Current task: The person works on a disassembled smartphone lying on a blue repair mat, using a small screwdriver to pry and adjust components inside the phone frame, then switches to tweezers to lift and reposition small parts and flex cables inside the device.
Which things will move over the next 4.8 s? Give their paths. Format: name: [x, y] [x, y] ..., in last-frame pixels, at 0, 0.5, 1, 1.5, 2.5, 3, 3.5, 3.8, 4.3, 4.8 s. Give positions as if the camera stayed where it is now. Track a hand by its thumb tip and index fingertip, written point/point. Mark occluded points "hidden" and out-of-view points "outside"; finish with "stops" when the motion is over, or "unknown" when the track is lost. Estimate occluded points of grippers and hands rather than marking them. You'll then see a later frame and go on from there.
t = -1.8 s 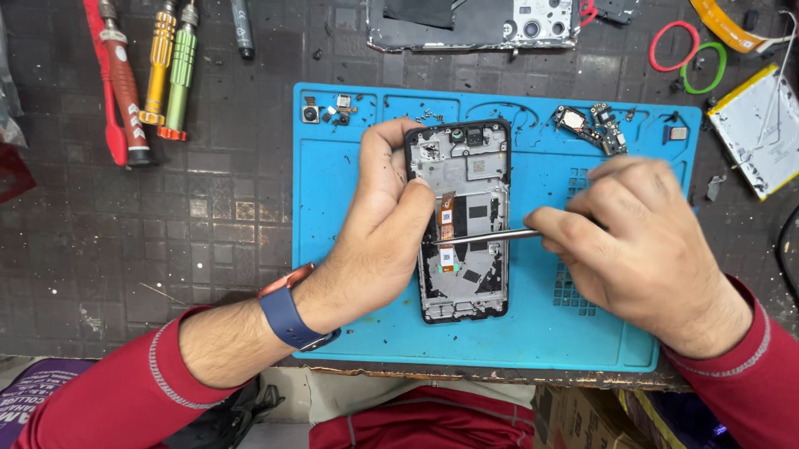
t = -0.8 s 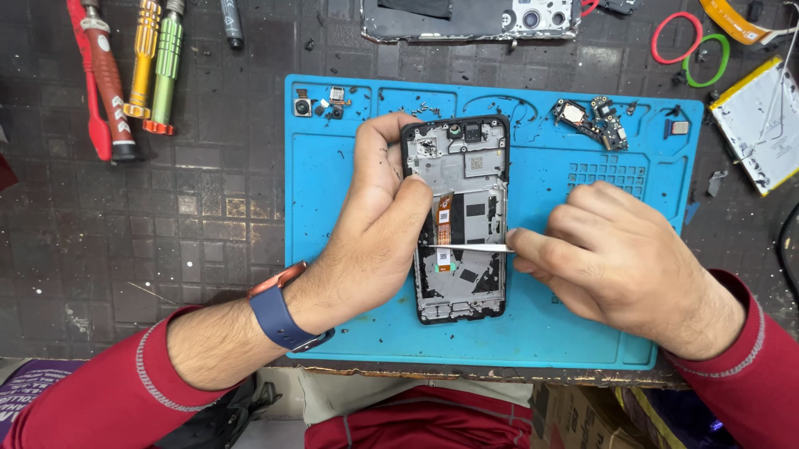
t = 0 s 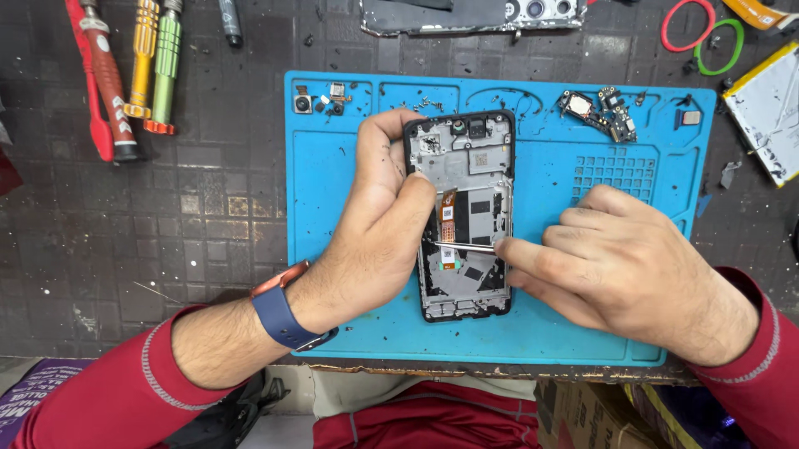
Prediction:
metal tweezers: [477, 248] [478, 251] [484, 255] [490, 244] [489, 241] [493, 240] [498, 243] [495, 243] [495, 234] [489, 242]
disassembled smartphone frame: [462, 216] [461, 217] [464, 220] [465, 217] [468, 220] [468, 224] [468, 225] [467, 225] stops
left hand: [425, 177]/[426, 121] [423, 178]/[428, 124] [425, 179]/[429, 123] [426, 177]/[431, 119] [430, 178]/[437, 117] [428, 178]/[436, 120] [433, 181]/[443, 129] stops
right hand: [522, 279]/[506, 243] [519, 276]/[510, 240] [516, 265]/[529, 262] [529, 257]/[528, 228] [527, 265]/[534, 239] [525, 257]/[512, 221] [527, 265]/[535, 242] [525, 261]/[523, 234] [533, 240]/[529, 218] [521, 264]/[526, 236]

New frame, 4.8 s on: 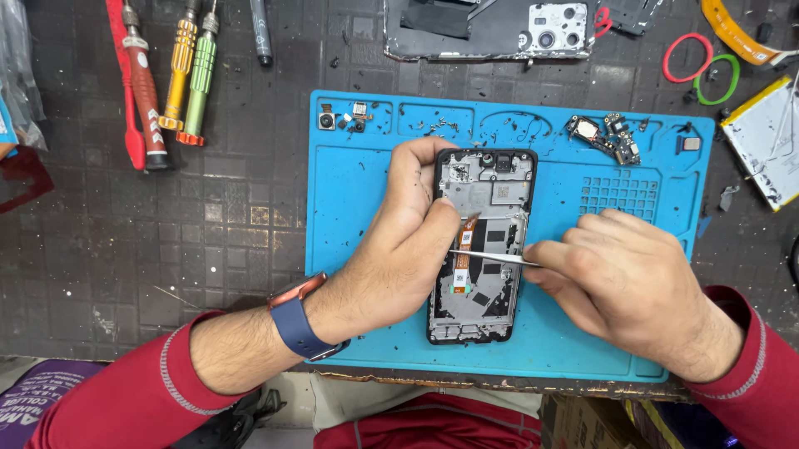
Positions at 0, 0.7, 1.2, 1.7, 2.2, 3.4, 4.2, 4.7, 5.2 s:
metal tweezers: [502, 257] [502, 260] [504, 268] [497, 267] [505, 269] [510, 283] [552, 233] [555, 243] [549, 246]
left hand: [451, 203]/[458, 151] [449, 205]/[461, 158] [453, 209]/[463, 162] [456, 215]/[465, 162] [452, 210]/[463, 160] [453, 211]/[461, 156] [501, 231]/[505, 229] [490, 248]/[492, 248] [500, 265]/[486, 259]
right hand: [531, 279]/[537, 253] [529, 281]/[528, 247] [528, 291]/[519, 257] [549, 271]/[523, 255] [530, 282]/[539, 261] [532, 297]/[551, 291] [567, 242]/[580, 221] [582, 246]/[588, 226] [568, 248]/[578, 232]

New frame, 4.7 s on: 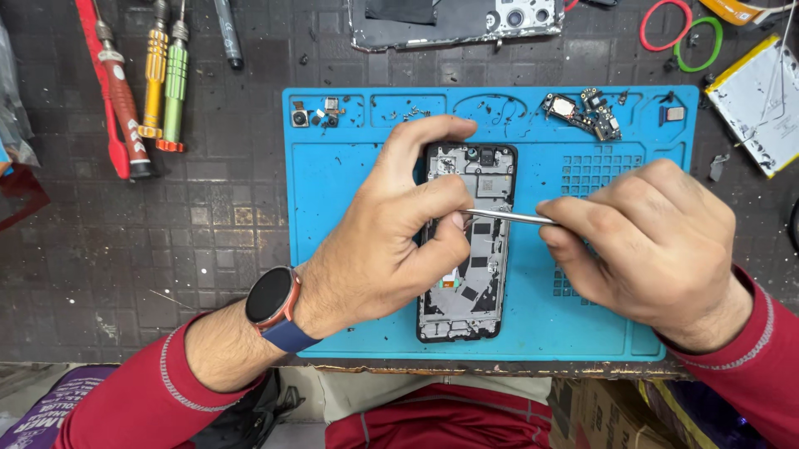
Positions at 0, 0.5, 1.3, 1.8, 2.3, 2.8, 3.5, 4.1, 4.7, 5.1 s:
metal tweezers: [522, 217] [518, 221] [573, 192] [571, 183] [615, 139] [604, 146] [599, 152] [581, 169] [586, 168] [617, 178]
left hand: [453, 226]/[456, 225] [465, 242]/[451, 236] [373, 170]/[373, 155] [384, 137]/[368, 139] [316, 97]/[268, 111] [313, 88]/[271, 105] [323, 133]/[274, 152] [350, 116]/[315, 128] [398, 131]/[390, 118] [442, 213]/[441, 202]
right hand: [550, 218]/[551, 197] [538, 222]/[544, 205] [602, 178]/[613, 185] [583, 175]/[597, 172] [609, 162]/[636, 159] [592, 167]/[625, 157] [587, 170]/[623, 166] [575, 192]/[606, 178] [579, 189]/[610, 175] [598, 175]/[626, 169]

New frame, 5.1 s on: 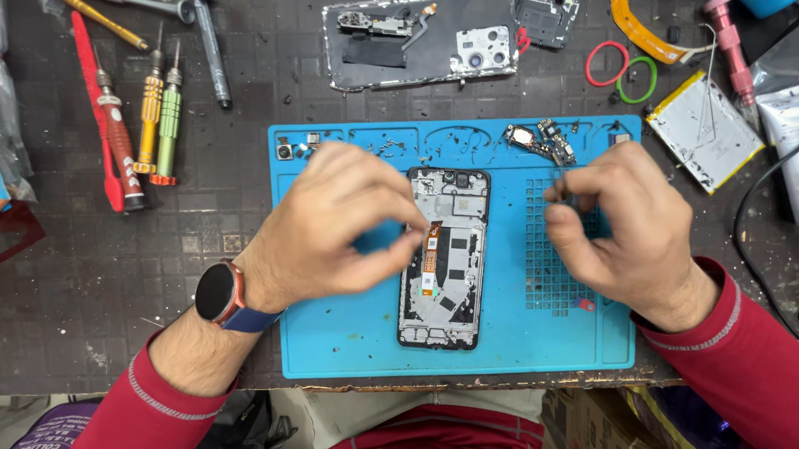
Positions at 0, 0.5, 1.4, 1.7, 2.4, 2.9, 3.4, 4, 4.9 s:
metal tweezers: [564, 197] [612, 209] [582, 139] [581, 125] [580, 141] [605, 135] [600, 140] stops
left hand: [410, 233]/[407, 223] [424, 275]/[416, 259] [423, 271]/[420, 248] [422, 251]/[404, 238] [401, 226]/[388, 216] [414, 250]/[402, 233] [414, 254]/[399, 233] [420, 260]/[399, 246] [420, 265]/[408, 240]
right hand: [549, 195]/[571, 189] [588, 207]/[632, 185] [584, 182]/[594, 139] [574, 176]/[571, 149] [566, 182]/[570, 161] [578, 178]/[581, 153] [574, 178]/[574, 163] [575, 178]/[574, 162] [572, 180]/[569, 167]

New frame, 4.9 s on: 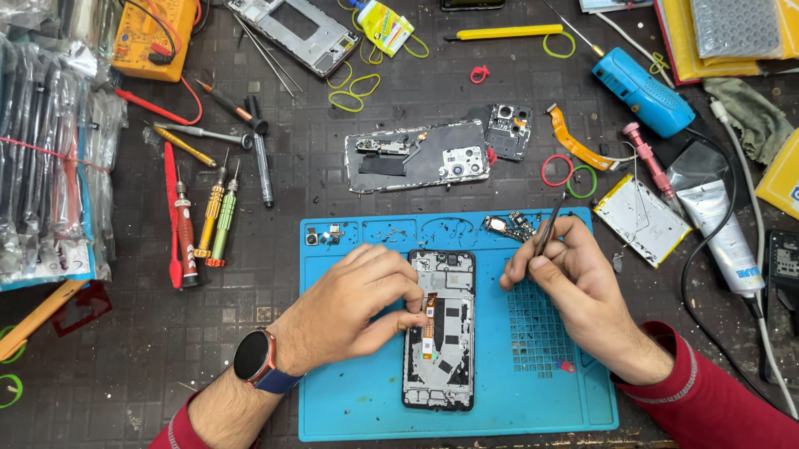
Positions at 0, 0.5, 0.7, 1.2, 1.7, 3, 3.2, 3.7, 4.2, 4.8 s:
metal tweezers: [548, 228] [548, 228] [548, 227] [548, 228] [548, 225] [569, 246] [566, 311] [536, 340] [523, 331] [515, 328]
left hand: [420, 326]/[410, 306] [418, 326]/[401, 312] [416, 321]/[400, 314] [424, 334]/[416, 315] [416, 330]/[422, 318] [430, 364]/[416, 337] [431, 368]/[408, 344] [419, 351]/[421, 329] [414, 287]/[445, 280] [415, 289]/[447, 288]
right hand: [534, 258]/[531, 248] [535, 258]/[531, 249] [534, 258]/[531, 247] [534, 259]/[531, 246] [534, 256]/[533, 245] [553, 269]/[553, 253] [544, 309]/[554, 289] [514, 343]/[533, 327] [510, 338]/[531, 329] [503, 337]/[519, 325]

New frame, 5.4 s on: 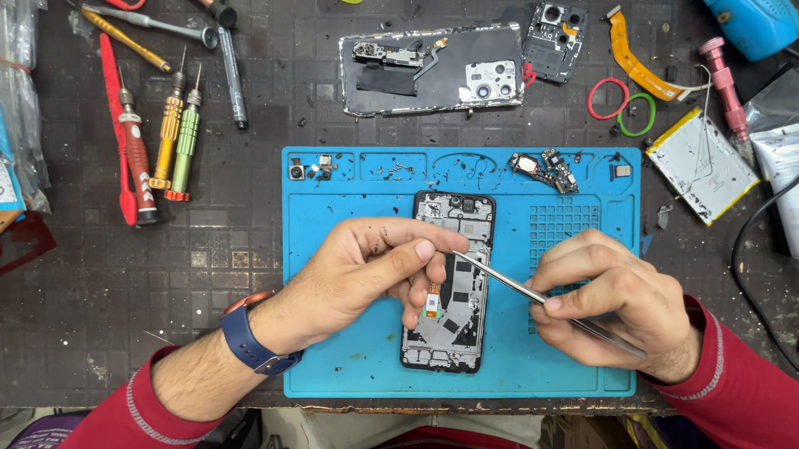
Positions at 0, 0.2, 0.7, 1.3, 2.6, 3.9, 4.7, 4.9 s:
metal tweezers: [548, 303] [549, 305] [572, 311] [577, 307] [565, 266] [577, 234] [574, 232] [584, 233]
left hand: [423, 248]/[461, 245] [423, 247]/[462, 244] [430, 261]/[451, 260] [419, 277]/[418, 276] [434, 308]/[434, 293] [439, 284]/[440, 270] stops
right hand: [530, 315]/[559, 303] [530, 315]/[558, 305] [550, 312]/[585, 308] [555, 306]/[589, 302] [550, 266]/[563, 244] [548, 244]/[563, 222] [548, 240]/[564, 221] [552, 241]/[571, 220]

